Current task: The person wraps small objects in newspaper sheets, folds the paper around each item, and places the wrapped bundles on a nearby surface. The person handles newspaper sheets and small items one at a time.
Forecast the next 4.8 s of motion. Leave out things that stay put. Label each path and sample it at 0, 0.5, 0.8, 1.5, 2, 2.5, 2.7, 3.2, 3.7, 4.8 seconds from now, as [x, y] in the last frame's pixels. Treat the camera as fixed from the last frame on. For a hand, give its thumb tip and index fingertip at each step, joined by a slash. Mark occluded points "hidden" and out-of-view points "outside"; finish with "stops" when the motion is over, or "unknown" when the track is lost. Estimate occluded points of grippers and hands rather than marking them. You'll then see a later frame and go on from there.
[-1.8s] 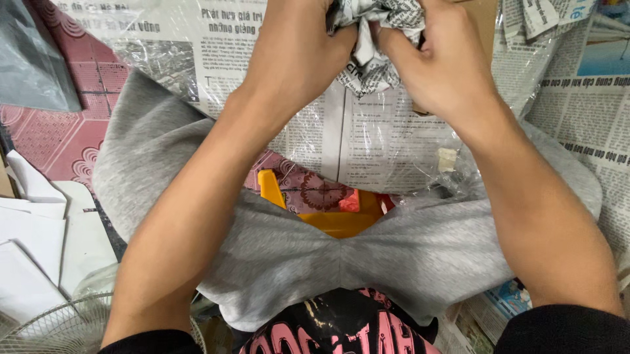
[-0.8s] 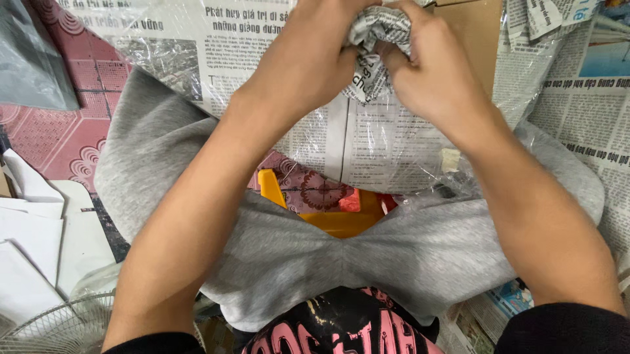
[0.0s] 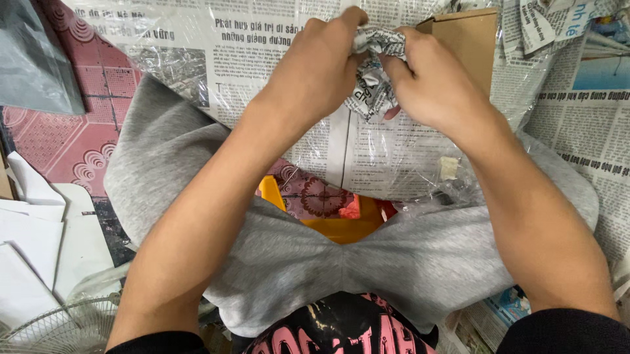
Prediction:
newspaper-wrapped small item: [375, 71] [377, 69] [373, 65] [383, 54] [375, 30] [380, 48] [380, 65] [377, 50] [401, 35] hidden
left hand: [353, 55]/[358, 22] [355, 53]/[356, 33] [350, 48]/[358, 10] outside/[360, 31] outside/[336, 28] outside/[346, 25] outside/[348, 48] outside/[380, 23] outside [385, 19]/outside
right hand: [385, 61]/[383, 54] [393, 54]/[385, 25] [394, 54]/[390, 21] outside/[369, 59] [431, 36]/[392, 14] [368, 80]/[371, 56] [366, 101]/[365, 72] [376, 109]/[407, 105] [402, 87]/[407, 37] outside

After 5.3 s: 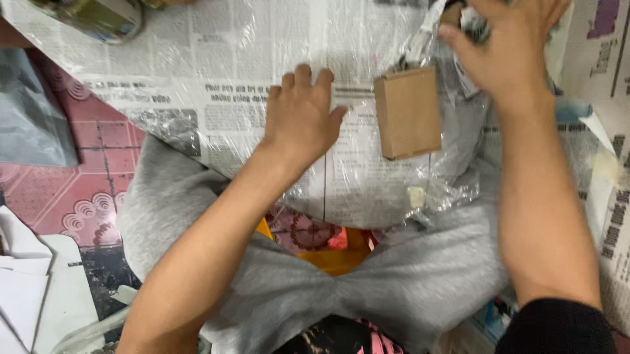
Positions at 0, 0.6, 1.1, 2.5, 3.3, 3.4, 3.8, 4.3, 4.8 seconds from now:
newspaper sheet with green picture and red lettering: [476, 24] [354, 53] [356, 66] [316, 47] [328, 51] [329, 61] [341, 104] [342, 116] [339, 101]
left hand: [341, 111]/[323, 77] [357, 109]/[326, 11] [346, 97]/[339, 19] [301, 34]/[314, 25] [326, 44]/[331, 53] [343, 61]/[341, 70] [367, 97]/[332, 103] [339, 58]/[322, 96] [316, 71]/[299, 78]
right hand: [449, 39]/[465, 6] [359, 99]/[352, 54] [376, 78]/[372, 42] [335, 123]/[328, 88] [378, 71]/[404, 9] [368, 82]/[391, 12] [365, 96]/[355, 50] [383, 89]/[381, 50] [393, 81]/[382, 73]

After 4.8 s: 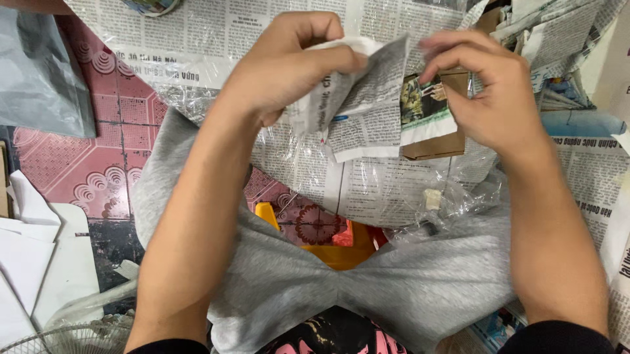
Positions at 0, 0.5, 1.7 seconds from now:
newspaper sheet with green picture and red lettering: [374, 98] [339, 98] [383, 62]
left hand: [354, 64]/[335, 70] [254, 79]/[250, 47] [285, 81]/[298, 20]
right hand: [433, 83]/[423, 73] [441, 88]/[442, 91] [523, 12]/[507, 31]

